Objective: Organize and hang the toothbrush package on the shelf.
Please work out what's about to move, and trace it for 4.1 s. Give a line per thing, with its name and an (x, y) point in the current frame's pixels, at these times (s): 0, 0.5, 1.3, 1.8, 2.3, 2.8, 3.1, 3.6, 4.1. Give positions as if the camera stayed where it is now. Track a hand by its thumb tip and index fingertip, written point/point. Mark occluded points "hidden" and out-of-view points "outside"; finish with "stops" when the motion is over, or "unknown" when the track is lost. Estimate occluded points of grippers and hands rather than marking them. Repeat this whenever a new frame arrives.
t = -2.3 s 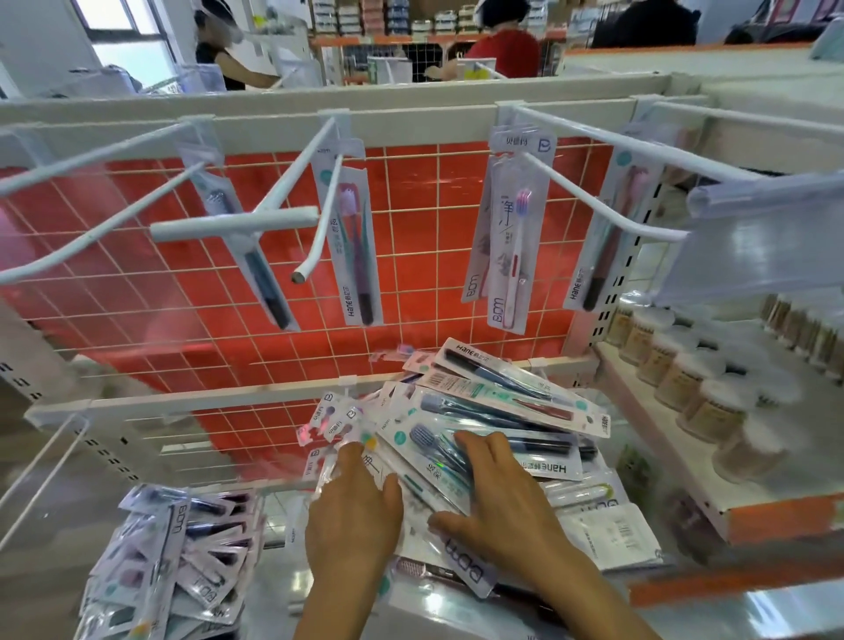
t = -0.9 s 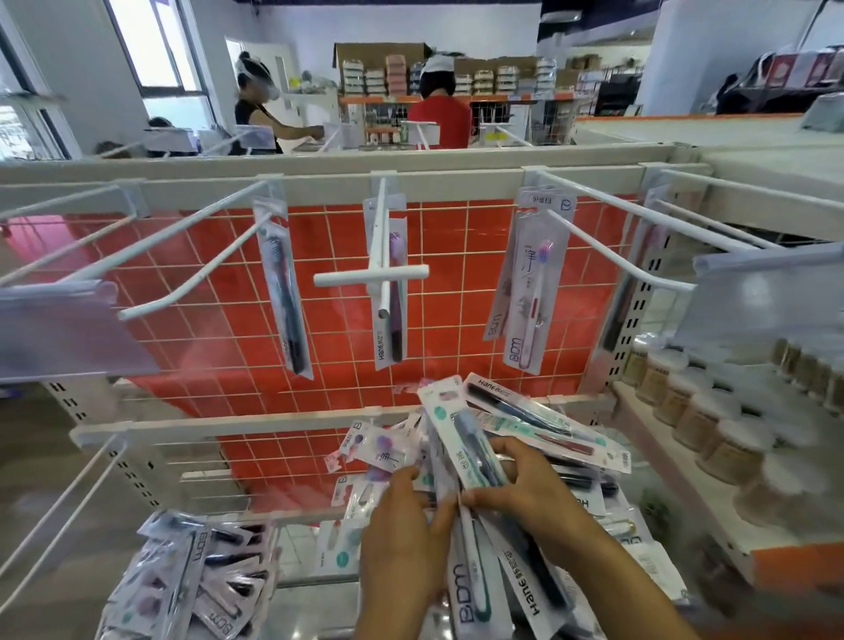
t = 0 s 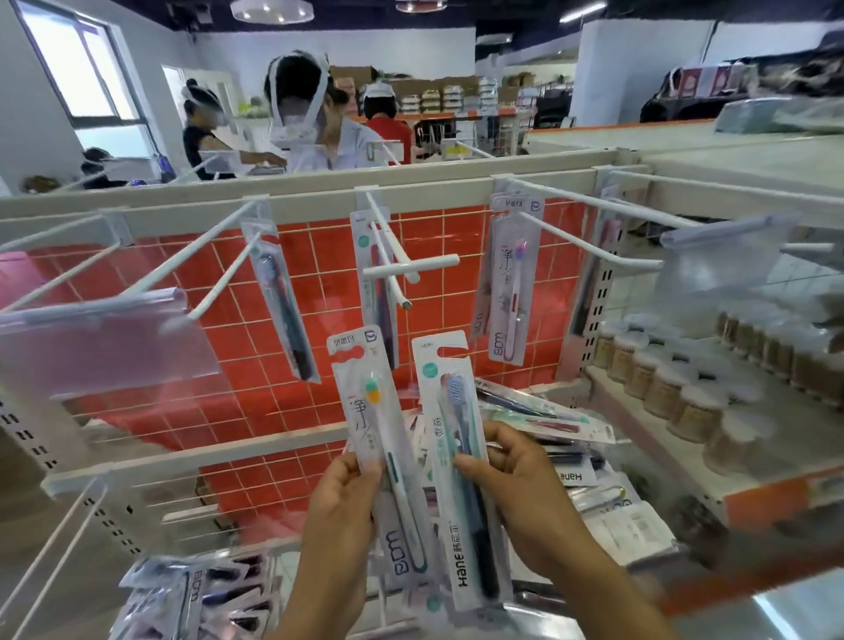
blue Hane toothbrush package: (462, 470) (540, 477) (436, 504) (276, 521) (166, 471) (212, 443) (250, 368) (275, 307) (280, 305)
white BDM toothbrush package: (385, 462) (488, 465) (365, 516) (187, 531) (119, 529) (98, 508) (79, 502) (36, 512) outside
left hand: (380, 453)/(395, 456) (473, 442)/(481, 440) (383, 491)/(378, 465) (263, 528)/(261, 484) (202, 525)/(202, 488) (191, 504)/(177, 478) (170, 499)/(163, 471) (130, 510)/(138, 476) (92, 512)/(46, 484)
right hand: (456, 456)/(447, 434) (540, 445)/(516, 439) (442, 471)/(411, 472) (276, 498)/(264, 496) (148, 519)/(183, 475) (205, 438)/(206, 439) (248, 360)/(241, 377) (286, 368)/(270, 373) (264, 398)/(296, 383)

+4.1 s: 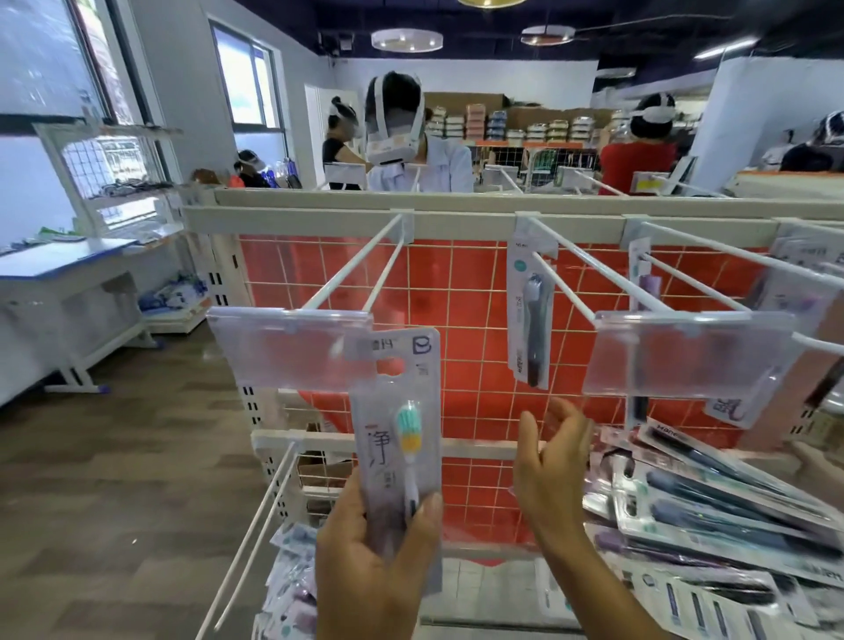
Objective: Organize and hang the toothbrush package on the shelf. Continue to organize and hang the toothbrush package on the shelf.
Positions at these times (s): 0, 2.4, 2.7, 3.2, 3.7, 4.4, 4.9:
white BDM toothbrush package: (398, 462) (405, 329) stops
white BDM toothbrush package: (705, 610) (705, 610) (705, 610) outside outside outside (763, 611)
left hand: (462, 493)/(415, 455) (414, 380)/(375, 365) (461, 474)/(432, 455) outside/(684, 568) outside/(703, 582) (677, 615)/(676, 581) (609, 599)/(616, 559)
right hand: (524, 409)/(541, 399) (534, 534)/(530, 517) (605, 552)/(592, 537) outside/(720, 570) outside outside/(785, 624) outside/(785, 592)

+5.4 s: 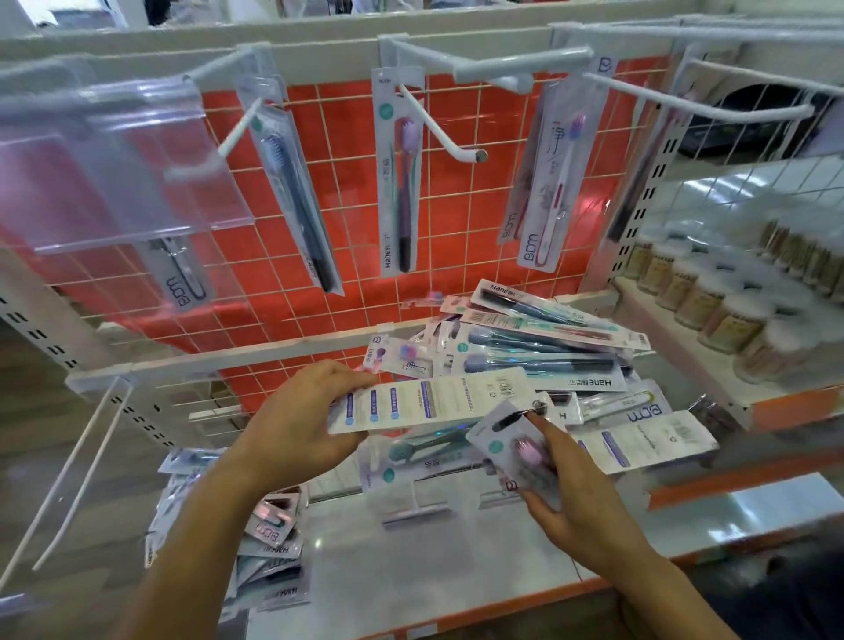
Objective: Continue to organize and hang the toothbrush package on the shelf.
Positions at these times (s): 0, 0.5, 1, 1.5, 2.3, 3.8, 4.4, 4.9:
white BDM toothbrush package: (433, 401) (437, 401) (411, 366) (391, 377) (370, 382) (431, 379) (510, 388) (555, 380)
pink Hane toothbrush package: (524, 455) (565, 406) (513, 404) (425, 431) (451, 445) (492, 399) (571, 409) (605, 406)
left hand: (372, 429)/(384, 366) (358, 411)/(374, 367) (348, 344)/(343, 286) (403, 324)/(348, 339) (367, 361)/(368, 341) (485, 374)/(461, 347) (554, 375)/(526, 351) (587, 377)/(568, 349)
right hand: (509, 481)/(522, 408) (521, 421)/(550, 367) (489, 388)/(492, 355) (434, 418)/(409, 399) (437, 408)/(428, 375) (490, 441)/(495, 391) (568, 421)/(573, 372) (567, 415)/(601, 338)

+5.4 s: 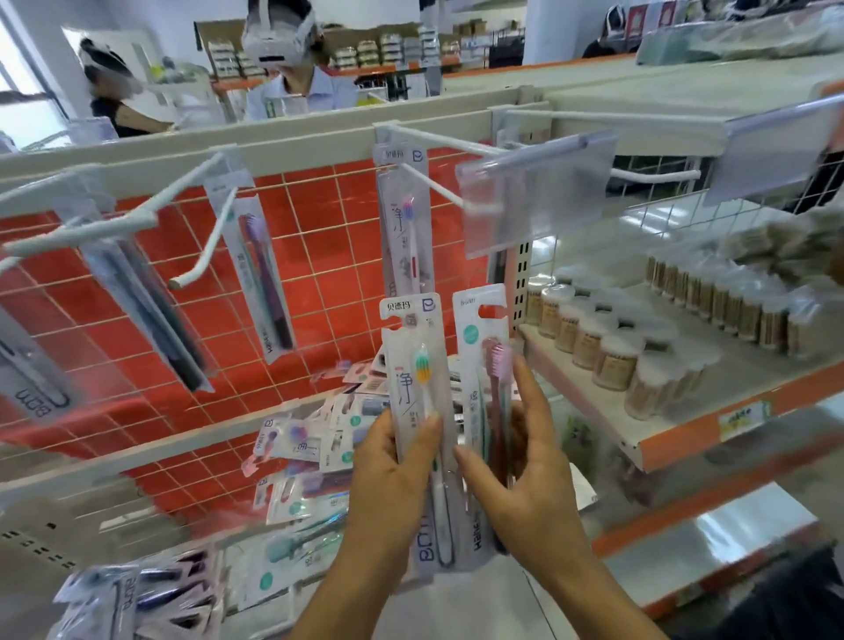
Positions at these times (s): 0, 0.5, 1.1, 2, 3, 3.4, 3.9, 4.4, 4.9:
white BDM toothbrush package: (425, 433) (560, 406) (593, 388) (538, 373) (451, 422) (341, 463) (190, 546) (18, 607) outside
pink Hane toothbrush package: (491, 420) (626, 357) (644, 286) (509, 213) (500, 238) stops
left hand: (438, 409)/(440, 393) (550, 390)/(548, 376) (569, 377)/(571, 366) (519, 361)/(519, 352) (430, 406)/(432, 400) (338, 452)/(340, 435) (216, 514)/(214, 497) (69, 552)/(87, 537) outside/(12, 553)
right hand: (450, 444)/(507, 349) (605, 392)/(634, 315) (621, 314)/(677, 242) (511, 237)/(523, 219) (446, 413)/(430, 411) (359, 447)/(339, 444) (244, 507)/(221, 510) (121, 551)/(92, 553) (100, 553)/(64, 563)

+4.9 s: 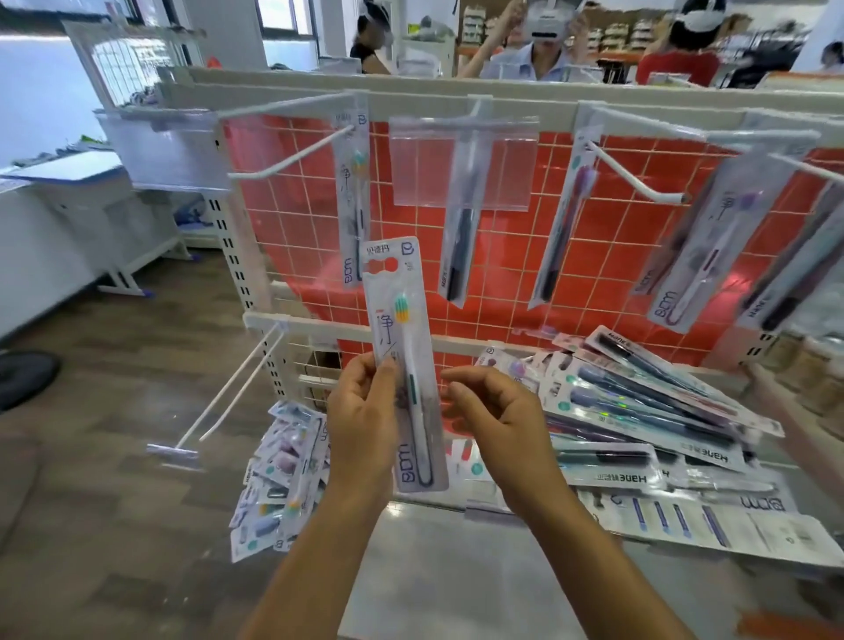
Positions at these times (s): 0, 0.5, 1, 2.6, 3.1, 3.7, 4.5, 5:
white BDM toothbrush package: (405, 366) (282, 321) (206, 291) (351, 194) (363, 221) stops
green Hane toothbrush package: (593, 465) (593, 465) (593, 465) (593, 465) (593, 465) (593, 465) (544, 450) (556, 409)
blue Hane toothbrush package: (646, 422) (646, 422) (646, 422) (646, 422) (646, 422) (621, 408) (612, 397) (588, 335)
left hand: (390, 350)/(404, 354) (290, 317)/(305, 326) (230, 296)/(247, 298) (346, 215)/(350, 228) (386, 336)/(373, 329) (579, 430)/(579, 417) (549, 511)/(567, 459) (543, 443)/(575, 392)
right hand: (449, 380)/(435, 375) (371, 372)/(352, 367) (309, 349)/(288, 340) (397, 316)/(389, 310) (456, 392)/(451, 384) (611, 438)/(622, 387) (598, 416)/(610, 371) (586, 359)/(580, 349)

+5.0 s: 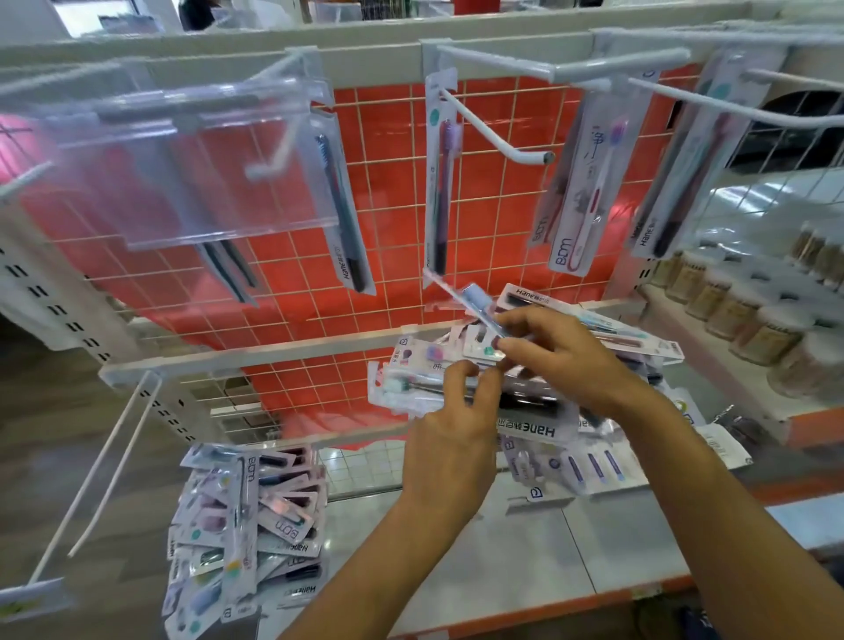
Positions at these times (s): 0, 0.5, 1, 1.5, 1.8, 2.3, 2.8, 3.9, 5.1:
green Hane toothbrush package: (475, 401) (448, 353) (440, 362) (442, 359) (415, 358) (341, 359) (321, 364) (289, 373) (265, 379)
blue Hane toothbrush package: (488, 317) (480, 364) (490, 380) (507, 380) (476, 361) (389, 319) (321, 336) (270, 304) (317, 190)
left hand: (471, 436)/(490, 376) (472, 375)/(432, 335) (446, 371)/(443, 351) (433, 369)/(440, 361) (405, 356)/(415, 360) (325, 350)/(337, 357) (299, 362)/(314, 372) (262, 372)/(278, 381) (231, 377)/(250, 379)
right hand: (492, 341)/(485, 330) (468, 359)/(451, 336) (464, 373)/(457, 341) (495, 342)/(489, 333) (477, 344)/(463, 325) (400, 321)/(392, 315) (345, 347)/(342, 348) (301, 318)/(299, 316) (340, 210)/(342, 232)

